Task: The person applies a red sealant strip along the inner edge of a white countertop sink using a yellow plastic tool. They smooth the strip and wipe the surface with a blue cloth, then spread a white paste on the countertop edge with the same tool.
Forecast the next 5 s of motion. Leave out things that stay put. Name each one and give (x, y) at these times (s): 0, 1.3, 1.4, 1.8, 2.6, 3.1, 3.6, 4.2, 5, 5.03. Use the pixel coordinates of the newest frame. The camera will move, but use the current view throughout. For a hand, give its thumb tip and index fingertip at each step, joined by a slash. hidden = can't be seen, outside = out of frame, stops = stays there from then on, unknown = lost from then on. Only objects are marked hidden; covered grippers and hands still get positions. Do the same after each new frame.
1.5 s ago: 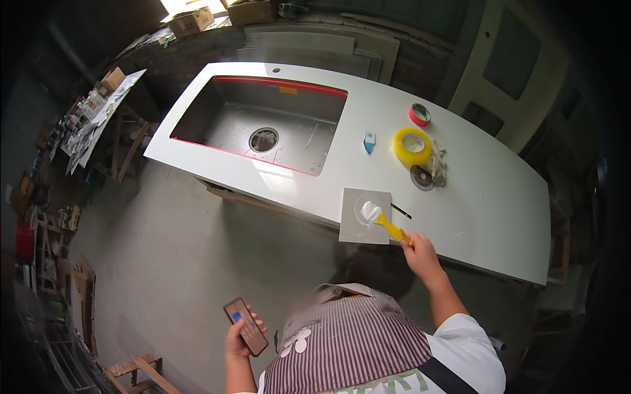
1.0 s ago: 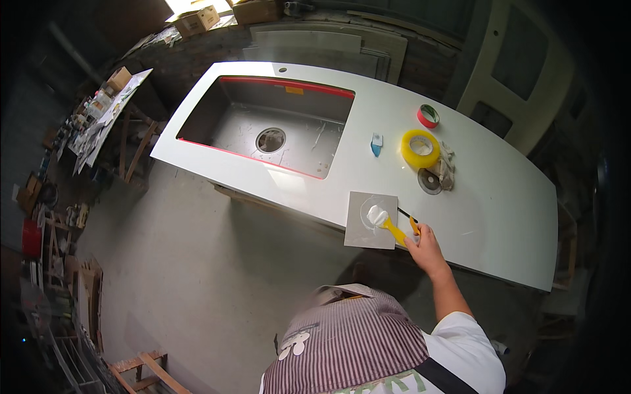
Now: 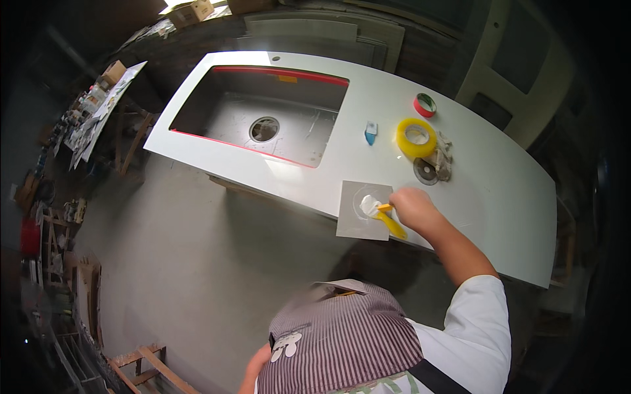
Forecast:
small orange-yellow plastic spatula: (385, 208) (256, 178) (242, 162) (239, 135) (229, 160) (226, 147) (227, 151) (223, 156) stops
left hand: (273, 346)/(274, 347) (241, 321)/(244, 322) (236, 317)/(239, 319) (185, 295)/(188, 295) (159, 152)/(154, 141) stops
right hand: (398, 206)/(395, 207) (264, 181)/(256, 183) (248, 162)/(241, 166) (244, 134)/(237, 138) (240, 161)/(234, 156) (230, 148)/(227, 147) (228, 152)/(228, 151) (237, 158)/(228, 151) stops

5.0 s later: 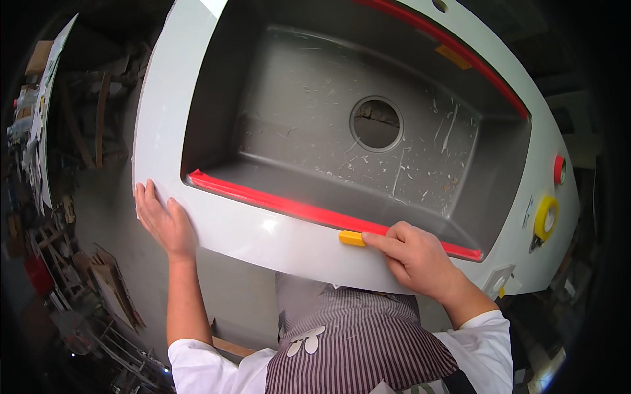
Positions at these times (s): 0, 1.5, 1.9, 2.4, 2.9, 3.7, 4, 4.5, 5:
small orange-yellow plastic spatula: (356, 239) (364, 236) (388, 243) (386, 243) (362, 237) (416, 251) (442, 249) (420, 255) (420, 250)
left hand: (169, 203)/(148, 181) (168, 201)/(148, 180) (166, 201)/(146, 180) (165, 201)/(146, 180) (166, 201)/(146, 180) (162, 199)/(143, 180) (161, 197)/(142, 178) stops
right hand: (393, 254)/(368, 238) (399, 250)/(374, 235) (420, 257)/(400, 243) (421, 258)/(399, 244) (397, 251)/(371, 239) (445, 266)/(427, 253) (462, 268)/(453, 252) (441, 269)/(431, 257) (443, 261)/(428, 250)

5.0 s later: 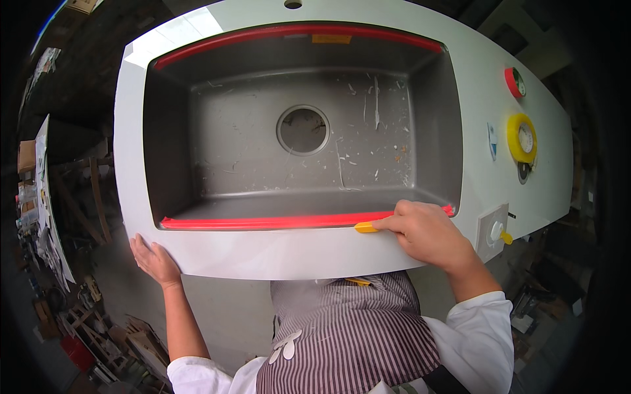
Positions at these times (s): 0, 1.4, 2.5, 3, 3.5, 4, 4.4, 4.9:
small orange-yellow plastic spatula: (369, 227) (493, 235) (441, 248) (370, 227) (364, 224) (361, 224) (379, 223) (405, 219)
right hand: (399, 229)/(379, 224) (498, 248)/(499, 234) (462, 251)/(452, 241) (395, 229)/(382, 222) (389, 225)/(376, 220) (386, 224)/(373, 219) (403, 222)/(390, 219) (427, 222)/(414, 215)

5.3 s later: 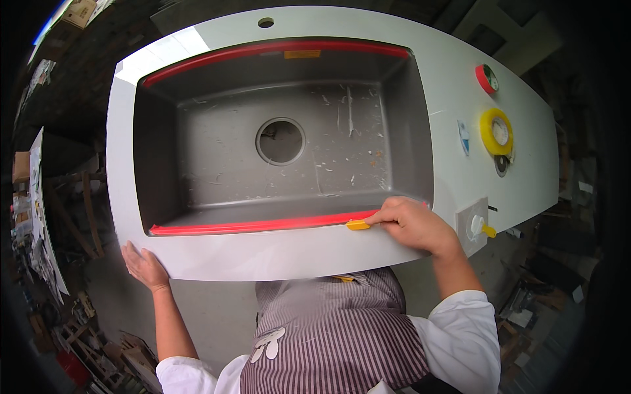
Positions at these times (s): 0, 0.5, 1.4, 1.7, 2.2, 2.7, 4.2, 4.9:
small orange-yellow plastic spatula: (361, 225) (414, 214) (473, 248) (418, 237) (383, 223) (399, 220) (374, 279) (481, 245)
right hand: (383, 226)/(370, 222) (441, 221)/(429, 212) (479, 253)/(478, 245) (437, 244)/(430, 233) (405, 227)/(393, 219) (421, 221)/(410, 214) (389, 276)/(377, 271) (484, 256)/(484, 251)

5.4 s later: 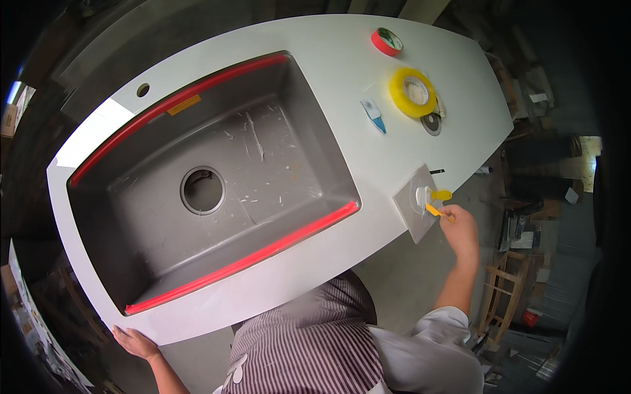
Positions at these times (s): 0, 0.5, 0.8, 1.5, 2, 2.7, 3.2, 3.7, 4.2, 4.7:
small orange-yellow plastic spatula: (435, 211) (426, 219) (433, 208) (425, 226) (413, 174) (259, 60) (290, 41) (293, 35) (321, 29) (369, 103)
left hand: (125, 329)/(112, 326) (125, 329)/(112, 326) (124, 328)/(112, 326) (126, 328)/(113, 325) (129, 330)/(116, 327) (130, 324)/(118, 328) (133, 329)/(120, 333) (130, 326)/(119, 330) (123, 323)/(113, 327) (90, 279)/(85, 273)
right hand: (442, 218)/(441, 213) (437, 223)/(435, 217) (441, 217)/(440, 210) (435, 233)/(436, 228) (423, 186)/(416, 193) (272, 56)/(265, 68) (294, 60)/(301, 52) (291, 54)/(302, 46) (307, 38)/(314, 48) (366, 123)/(377, 109)

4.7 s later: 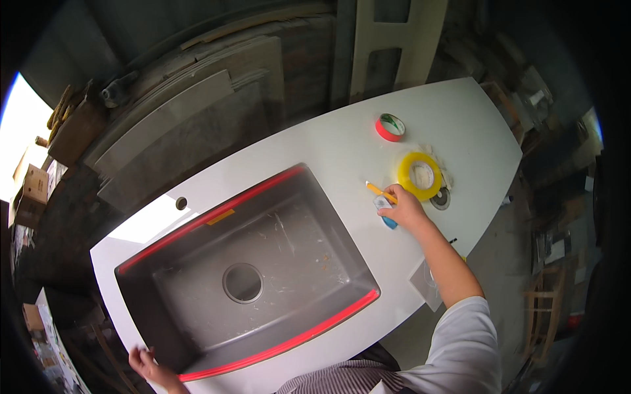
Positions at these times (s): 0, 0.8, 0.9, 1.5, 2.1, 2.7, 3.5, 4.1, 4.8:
small orange-yellow plastic spatula: (381, 192) (339, 178) (342, 171) (330, 150) (342, 149) (336, 145) (335, 144) (335, 142) (338, 139)
small blue cloth: (386, 214) (315, 192) (315, 190) (303, 179) (302, 168) (307, 167) stops
left hand: (140, 351)/(134, 345) (327, 215)/(321, 200) (323, 217)/(318, 203) (310, 188)/(308, 192) (303, 171)/(303, 178) stops
right hand: (379, 213)/(388, 196) (331, 191)/(328, 194) (332, 187)/(331, 192) (324, 159)/(327, 162) (334, 150)/(337, 150) (331, 149)/(333, 147) (330, 147)/(334, 148) (330, 142)/(335, 145) (331, 140)/(338, 144)

